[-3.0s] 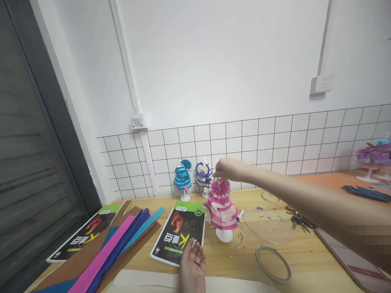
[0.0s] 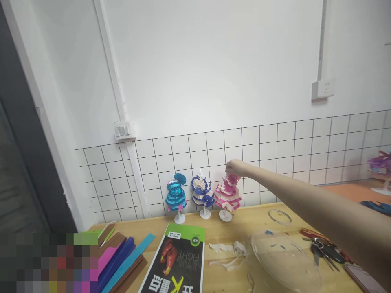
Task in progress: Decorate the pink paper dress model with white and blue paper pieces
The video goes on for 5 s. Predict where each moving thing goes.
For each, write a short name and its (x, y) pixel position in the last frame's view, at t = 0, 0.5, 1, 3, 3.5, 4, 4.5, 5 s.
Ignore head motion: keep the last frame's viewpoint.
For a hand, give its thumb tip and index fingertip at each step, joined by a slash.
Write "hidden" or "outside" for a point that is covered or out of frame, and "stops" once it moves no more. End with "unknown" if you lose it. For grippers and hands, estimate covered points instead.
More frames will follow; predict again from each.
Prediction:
pink and white paper dress model: (228, 195) (224, 201) (224, 258) (225, 266) (225, 266) (225, 266) (226, 263) (226, 262)
right hand: (226, 173)/(228, 173) (220, 176)/(223, 178) (218, 208)/(223, 216) unknown

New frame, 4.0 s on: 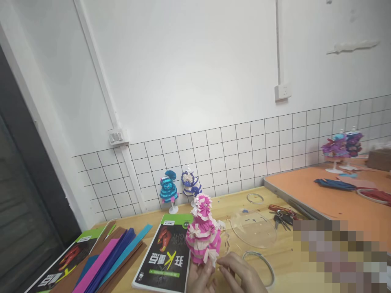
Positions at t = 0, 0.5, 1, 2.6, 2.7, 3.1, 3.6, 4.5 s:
left hand: (210, 258)/(205, 252) (207, 251)/(206, 251) (207, 252)/(206, 247) unknown
right hand: (222, 269)/(217, 269) (216, 262)/(211, 261) (213, 254)/(205, 249) (220, 245)/(222, 245) (219, 245)/(221, 246) (214, 245)/(217, 245) (215, 246)/(215, 246) (212, 243)/(215, 245)

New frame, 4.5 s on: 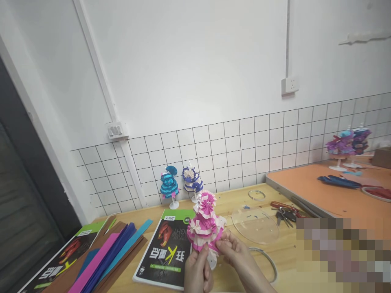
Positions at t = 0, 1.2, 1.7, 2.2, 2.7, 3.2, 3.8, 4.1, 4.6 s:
left hand: (206, 242)/(209, 260) (200, 244)/(200, 275) (198, 246)/(197, 274) (215, 267)/(214, 272) (213, 256)/(210, 270) (211, 254)/(208, 270) (210, 253)/(210, 260) (210, 252)/(211, 255) (210, 255)/(210, 258)
right hand: (215, 240)/(218, 242) (214, 247)/(216, 252) (213, 257)/(215, 248) (216, 255)/(220, 250) (216, 255)/(223, 252) (218, 258)/(225, 256) (215, 260)/(217, 256) (215, 252)/(216, 245) (213, 256)/(214, 264)

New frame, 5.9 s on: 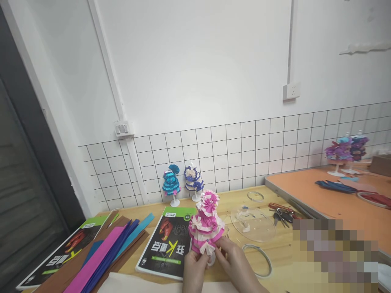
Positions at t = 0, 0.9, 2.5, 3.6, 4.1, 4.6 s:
right hand: (214, 247)/(213, 256) (209, 247)/(210, 254) (211, 247)/(210, 252) (219, 236)/(219, 240) (219, 231)/(220, 237) unknown

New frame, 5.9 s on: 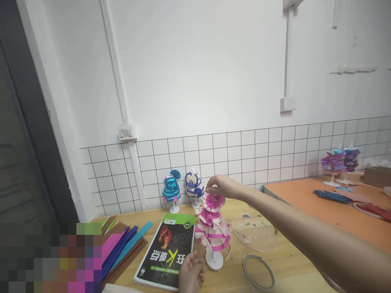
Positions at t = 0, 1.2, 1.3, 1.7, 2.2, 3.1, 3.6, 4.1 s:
pink and white paper dress model: (213, 229) (208, 227) (209, 224) (211, 207) (209, 206) (207, 219) (201, 219) (202, 220)
small white paper strip: hidden hidden hidden hidden hidden (192, 248) (190, 259) (190, 261)
right hand: (208, 190)/(207, 193) (204, 194)/(203, 197) (205, 190)/(205, 193) (206, 181)/(206, 185) (203, 181)/(203, 183) (201, 189)/(204, 192) (198, 192)/(199, 196) (197, 191)/(200, 197)

